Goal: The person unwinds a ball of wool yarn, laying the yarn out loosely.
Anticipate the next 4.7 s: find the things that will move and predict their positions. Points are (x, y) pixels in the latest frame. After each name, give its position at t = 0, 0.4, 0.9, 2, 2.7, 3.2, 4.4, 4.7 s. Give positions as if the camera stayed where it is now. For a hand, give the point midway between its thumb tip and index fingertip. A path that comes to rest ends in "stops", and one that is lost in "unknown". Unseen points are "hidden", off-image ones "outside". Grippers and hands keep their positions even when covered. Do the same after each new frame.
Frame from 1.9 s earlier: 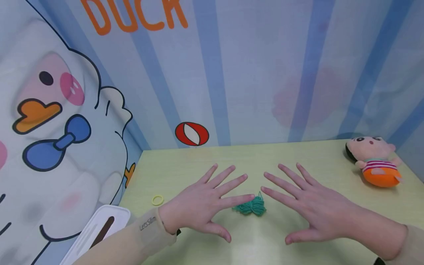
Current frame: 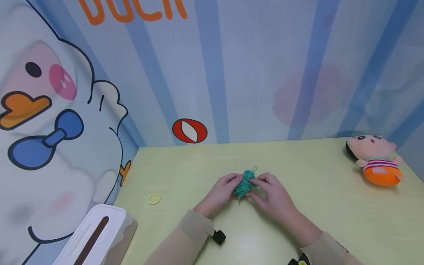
green ball of wool yarn: (245, 185) (247, 183) (242, 186) (232, 188) (232, 188) (235, 187) (230, 187) (231, 186)
right hand: (245, 182) (248, 181) (249, 183) (259, 181) (268, 180) (276, 179) (295, 180) (299, 180)

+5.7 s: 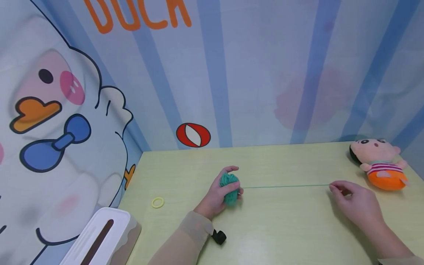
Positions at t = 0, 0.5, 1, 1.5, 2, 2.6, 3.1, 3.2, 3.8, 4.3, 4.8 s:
right hand: (320, 183) (326, 184) (319, 187) (256, 183) (250, 186) (267, 182) (284, 177) (288, 177) (309, 176) (318, 183) (272, 176)

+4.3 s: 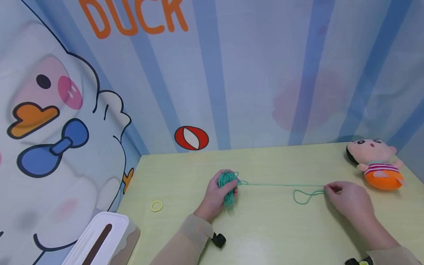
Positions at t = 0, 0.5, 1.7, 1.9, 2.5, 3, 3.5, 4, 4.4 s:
right hand: (316, 183) (270, 178) (272, 178) (281, 176) (299, 175) (311, 177) (307, 184) (253, 181) (244, 185)

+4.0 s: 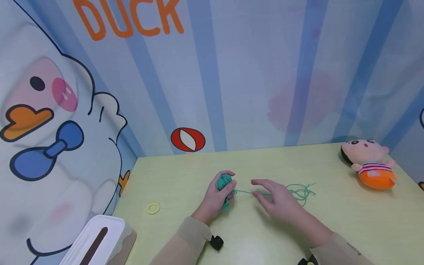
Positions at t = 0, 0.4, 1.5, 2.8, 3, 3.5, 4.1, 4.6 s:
right hand: (250, 182) (241, 186) (289, 173) (307, 183) (294, 179) (239, 184) (253, 179) (274, 174)

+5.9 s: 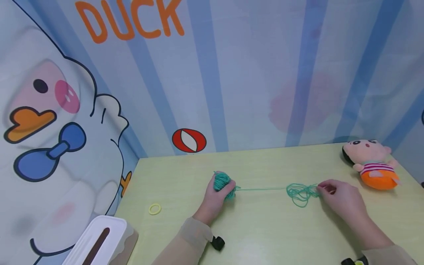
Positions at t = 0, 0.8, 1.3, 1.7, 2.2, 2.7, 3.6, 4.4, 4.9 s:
right hand: (310, 183) (244, 187) (257, 181) (273, 175) (293, 173) (310, 173) (279, 177) (248, 181) (267, 174)

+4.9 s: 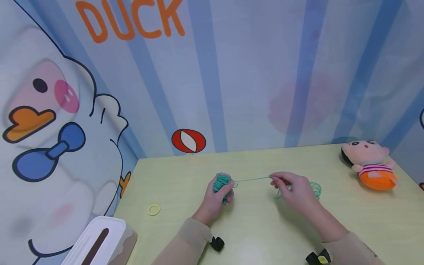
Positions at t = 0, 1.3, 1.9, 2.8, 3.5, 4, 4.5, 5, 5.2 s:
right hand: (267, 174) (309, 174) (301, 181) (246, 180) (277, 169) (302, 174) (310, 183) (258, 175) (240, 175)

